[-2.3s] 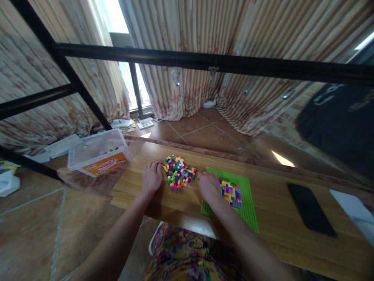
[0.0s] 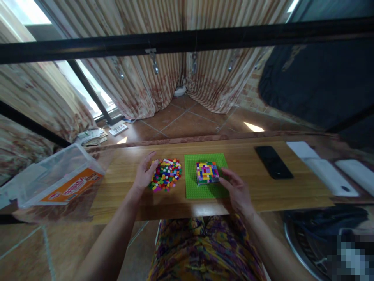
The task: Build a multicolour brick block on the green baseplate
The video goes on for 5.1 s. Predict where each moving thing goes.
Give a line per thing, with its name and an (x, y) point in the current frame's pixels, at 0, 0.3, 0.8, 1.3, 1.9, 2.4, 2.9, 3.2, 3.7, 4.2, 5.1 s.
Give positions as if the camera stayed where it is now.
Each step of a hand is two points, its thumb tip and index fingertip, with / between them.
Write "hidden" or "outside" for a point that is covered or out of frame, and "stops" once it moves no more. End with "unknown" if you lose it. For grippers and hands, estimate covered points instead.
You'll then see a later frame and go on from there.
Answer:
small purple brick: hidden hidden (174, 185) (187, 191) (216, 179) (212, 176) (214, 176) (213, 176) (212, 176) (212, 177) hidden
left hand: (158, 162)/(158, 154) (158, 186)/(152, 170) (168, 191)/(155, 172) (166, 185)/(153, 171) stops
right hand: (221, 179)/(222, 170) (212, 186)/(208, 183) (175, 186)/(173, 186) (187, 192)/(186, 194) (217, 180)/(214, 179) (213, 179)/(211, 178) (216, 179)/(213, 175) (215, 178)/(213, 174) (221, 182)/(212, 177) (221, 185)/(211, 178) (174, 185)/(172, 186)

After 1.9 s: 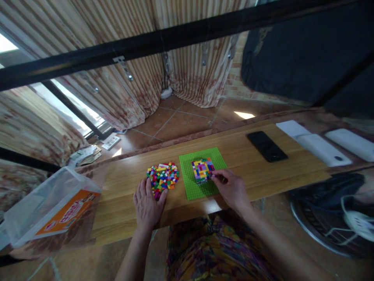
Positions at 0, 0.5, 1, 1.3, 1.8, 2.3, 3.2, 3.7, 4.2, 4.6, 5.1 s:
small red brick: hidden hidden hidden hidden hidden hidden hidden (173, 187) (174, 195) (206, 183) (213, 173)
right hand: (214, 176)/(211, 176) (210, 176)/(208, 175) (213, 175)/(210, 172) (212, 174)/(210, 171) (218, 177)/(209, 174) (219, 180)/(208, 175) (173, 189)/(172, 191) (175, 191)/(174, 193) (175, 195)/(175, 197) (208, 186)/(204, 185) (216, 172)/(214, 176)

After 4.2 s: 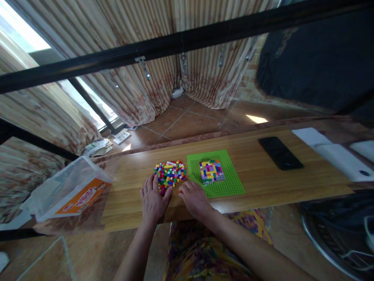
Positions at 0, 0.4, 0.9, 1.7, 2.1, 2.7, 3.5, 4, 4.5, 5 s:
small red brick: (179, 192) (212, 184) (221, 174) (219, 175) (219, 174) hidden hidden hidden hidden hidden
small blue brick: hidden hidden hidden hidden hidden hidden (175, 181) (221, 169) (222, 167) (219, 170)
left hand: (169, 187)/(157, 175) (169, 187)/(157, 174) (169, 187)/(158, 175) (169, 187)/(157, 175) (169, 187)/(158, 175) (170, 187)/(158, 175) (170, 189)/(160, 176) (169, 188)/(159, 176) (164, 188)/(165, 184) (164, 188)/(164, 186)
right hand: (180, 193)/(180, 194) (214, 187)/(210, 185) (224, 174)/(221, 177) (219, 173)/(221, 176) (219, 174)/(220, 176) (213, 181)/(210, 183) (175, 183)/(174, 183) (221, 173)/(219, 168) (225, 171)/(219, 167) (221, 172)/(218, 170)

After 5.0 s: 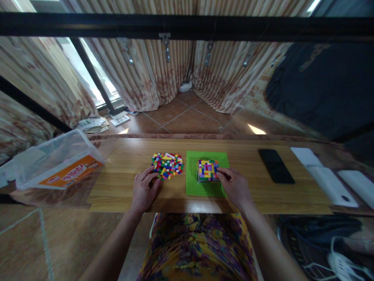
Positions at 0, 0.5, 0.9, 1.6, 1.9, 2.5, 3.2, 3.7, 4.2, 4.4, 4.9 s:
small lime green brick: hidden hidden hidden (176, 181) (191, 188) (218, 166) (217, 164) (216, 164) hidden hidden hidden
left hand: (159, 179)/(159, 176) (158, 179)/(158, 176) (157, 178)/(157, 175) (174, 184)/(174, 177) (189, 189)/(191, 181) (151, 180)/(151, 177) (151, 180)/(151, 177) (151, 180)/(152, 178) (152, 184)/(153, 177) (153, 184)/(154, 179) (155, 181)/(157, 179)
right hand: (219, 172)/(215, 170) (220, 169)/(217, 169) (218, 169)/(217, 169) (201, 182)/(196, 179) (194, 190)/(190, 187) (220, 167)/(218, 166) (219, 166)/(216, 165) (216, 166)/(217, 165) (228, 167)/(226, 170) (228, 172)/(227, 175) (218, 174)/(217, 173)

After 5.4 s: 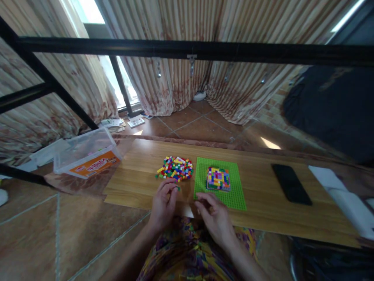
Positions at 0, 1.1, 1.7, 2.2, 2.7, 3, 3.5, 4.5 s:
small light green brick: (178, 189) (237, 173) (226, 170) stops
left hand: (176, 189)/(179, 189) (164, 182)/(165, 182) (159, 180)/(160, 180) (160, 180)/(161, 180) (161, 180)/(161, 181) stops
right hand: (199, 202)/(195, 196) (237, 175)/(234, 172) (227, 171)/(225, 171) (228, 173)/(227, 171) (229, 171)/(227, 171) (229, 170)/(227, 172) stops

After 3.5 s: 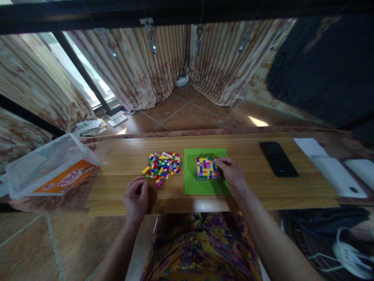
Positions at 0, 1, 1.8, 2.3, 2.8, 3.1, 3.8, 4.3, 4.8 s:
left hand: (146, 183)/(148, 183) (148, 183)/(149, 183) (148, 182)/(149, 183) (149, 183)/(149, 183) (148, 183)/(149, 183) (148, 183)/(150, 183) (151, 183)/(154, 184) (152, 183)/(154, 184) (160, 188)/(159, 184)

